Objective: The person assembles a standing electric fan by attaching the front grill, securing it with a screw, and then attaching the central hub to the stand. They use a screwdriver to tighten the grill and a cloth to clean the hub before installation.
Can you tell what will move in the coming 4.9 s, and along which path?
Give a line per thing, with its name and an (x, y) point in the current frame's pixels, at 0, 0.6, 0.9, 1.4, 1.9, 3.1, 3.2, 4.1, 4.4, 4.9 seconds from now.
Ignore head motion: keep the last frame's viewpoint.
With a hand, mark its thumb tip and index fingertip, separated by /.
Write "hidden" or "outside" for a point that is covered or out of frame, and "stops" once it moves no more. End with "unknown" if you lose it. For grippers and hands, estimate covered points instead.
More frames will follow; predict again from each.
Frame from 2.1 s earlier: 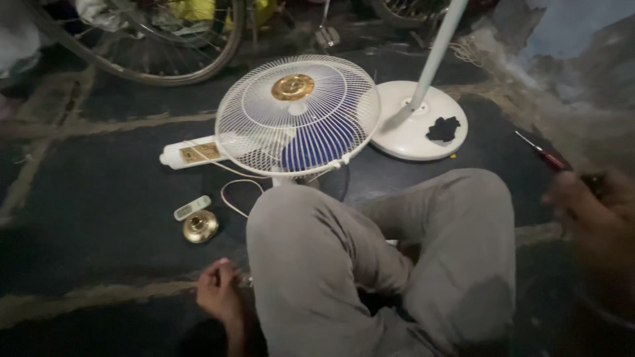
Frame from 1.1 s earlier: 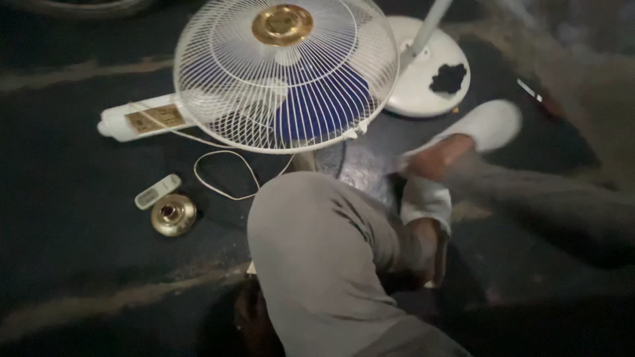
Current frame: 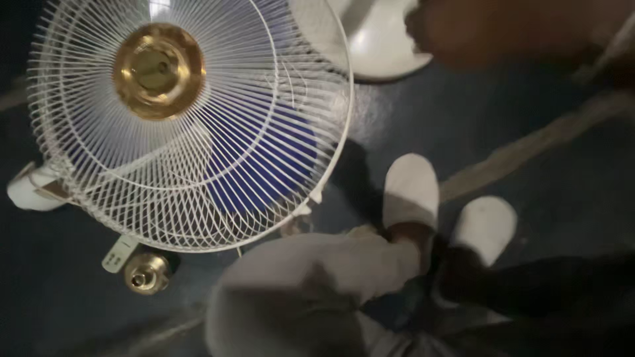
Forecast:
brass dome-shaped hub cover: (147, 273) (147, 273) (147, 273) (147, 273) (124, 278) (344, 139) (397, 110) (371, 80) (378, 24) outside
black cloth: (403, 40) (403, 40) (403, 40) (403, 40) (403, 40) (403, 40) (403, 40) (403, 40) (402, 23) outside
left hand: (371, 260)/(363, 257) (278, 280)/(270, 289) (274, 270)/(264, 282) (144, 280)/(121, 294) (138, 269)/(92, 296) (392, 144)/(298, 109) (450, 120)/(357, 73) (416, 77)/(344, 39) (430, 20)/outside outside
right hand: (420, 77)/(421, 65) (477, 43)/(468, 35) (449, 130)/(441, 123) (374, 154)/(384, 152) (382, 148)/(377, 140) (378, 123)/(371, 111) (371, 130)/(365, 119) (361, 109)/(364, 108) (383, 33)/(400, 27) outside

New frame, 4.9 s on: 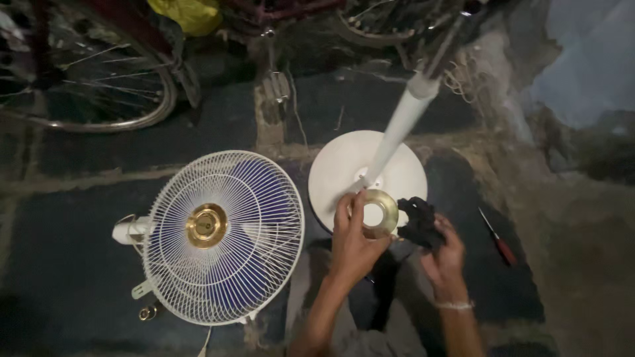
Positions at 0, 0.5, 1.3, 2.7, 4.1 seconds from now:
brass dome-shaped hub cover: (376, 214) (384, 224) (383, 231) hidden (359, 243)
black cloth: (421, 222) (422, 242) (404, 242) (384, 251) (372, 245)
left hand: (391, 239)/(362, 193) (388, 256)/(365, 213) (396, 274)/(397, 240) (384, 278)/(386, 254) (373, 281)/(379, 263)
right hand: (439, 227)/(435, 218) (431, 249)/(433, 224) (415, 259)/(413, 242) (383, 281)/(380, 262) (380, 273)/(377, 257)

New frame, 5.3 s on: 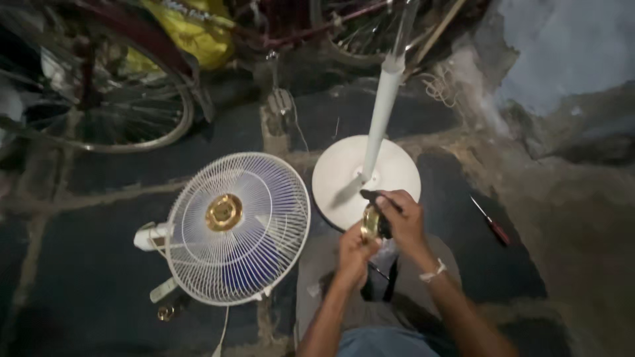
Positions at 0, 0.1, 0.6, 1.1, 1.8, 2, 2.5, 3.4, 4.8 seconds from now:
brass dome-shaped hub cover: (370, 224) (374, 226) (377, 220) (380, 233) (380, 226) (383, 225) (372, 234) (374, 232) hidden
black cloth: (379, 209) (386, 211) (392, 204) (388, 213) (401, 211) (399, 214) (373, 212) (385, 216) (376, 221)
left hand: (381, 246)/(381, 228) (381, 244)/(381, 221) (387, 239)/(380, 207) (388, 246)/(391, 231) (389, 248)/(383, 211) (387, 245)/(387, 212) (382, 240)/(384, 219) (381, 247)/(379, 213) (379, 249)/(385, 239)
right hand: (380, 205)/(378, 198) (387, 198)/(383, 192) (396, 200)/(395, 190) (383, 220)/(382, 212) (408, 199)/(402, 195) (401, 201)/(395, 195) (382, 223)/(378, 213) (391, 206)/(386, 197) (372, 240)/(371, 235)

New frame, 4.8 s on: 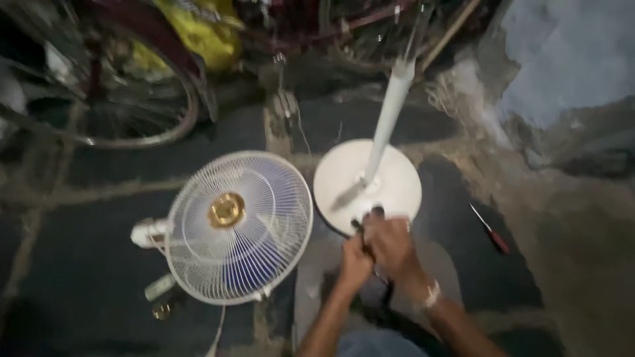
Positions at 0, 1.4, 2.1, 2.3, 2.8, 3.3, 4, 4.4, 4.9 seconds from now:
brass dome-shaped hub cover: hidden (362, 237) (362, 226) (362, 223) (357, 223) (354, 222) (362, 222) (357, 237) (364, 220)
black cloth: (371, 216) (357, 213) (355, 212) (362, 200) (353, 200) (365, 214) (363, 204) (353, 210) (375, 210)
left hand: (373, 244)/(379, 235) (372, 240)/(375, 233) (374, 238)/(376, 232) (370, 238)/(369, 233) (367, 241)/(367, 233) (368, 240)/(367, 221) (368, 239)/(369, 229) (362, 239)/(367, 231) (371, 241)/(371, 217)
right hand: (367, 235)/(366, 230) (371, 218)/(367, 206) (363, 220)/(360, 208) (377, 201)/(371, 189) (367, 206)/(362, 196) (367, 196)/(360, 192) (369, 201)/(363, 193) (364, 213)/(364, 197) (380, 201)/(373, 191)

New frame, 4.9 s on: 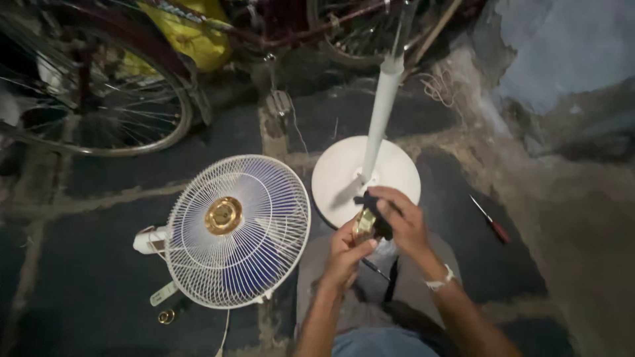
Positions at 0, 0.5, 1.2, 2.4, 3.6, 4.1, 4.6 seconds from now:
brass dome-shaped hub cover: (365, 223) (358, 228) (367, 223) (364, 236) (374, 232) (376, 229) (377, 224)
black cloth: (376, 213) (355, 205) (386, 210) (366, 222) (380, 225) (366, 228) (398, 219)
left hand: (373, 245)/(372, 220) (370, 246)/(372, 228) (373, 248)/(371, 217) (382, 244)/(383, 222) (387, 250)/(388, 226) (375, 248)/(383, 238) (379, 241)/(381, 218)
right hand: (380, 204)/(373, 194) (370, 218)/(362, 204) (394, 192)/(383, 190) (377, 226)/(376, 221) (384, 222)/(383, 210) (371, 237)/(371, 230) (404, 199)/(398, 197)

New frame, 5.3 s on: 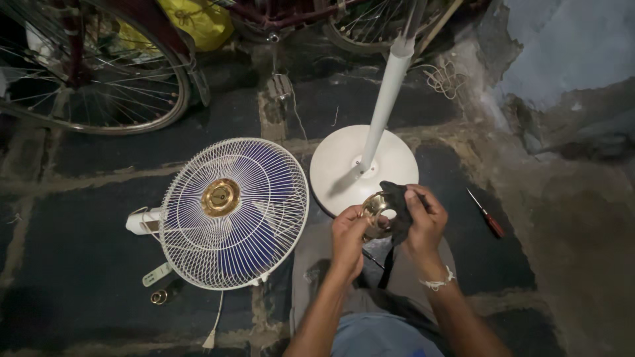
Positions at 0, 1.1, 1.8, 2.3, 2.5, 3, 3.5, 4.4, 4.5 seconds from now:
brass dome-shaped hub cover: (379, 214) hidden (384, 217) (371, 230) (381, 230) (372, 235) (375, 221) (366, 219) (366, 214)
black cloth: (398, 208) (371, 214) (400, 204) (373, 211) (386, 204) (374, 211) (390, 206) (378, 206) (387, 213)
left hand: (369, 217)/(377, 213) (378, 223)/(385, 211) (380, 234)/(382, 216) (382, 239)/(387, 213) (381, 241)/(385, 215) (376, 242)/(385, 222) (376, 246)/(378, 209) (370, 240)/(370, 207) (361, 232)/(363, 200)
right hand: (411, 194)/(405, 189) (382, 211)/(382, 207) (405, 189)/(398, 190) (378, 208)/(380, 199) (390, 199)/(390, 198) (377, 223)/(380, 214) (395, 188)/(390, 189) (385, 188)/(379, 188) (395, 191)/(386, 191)

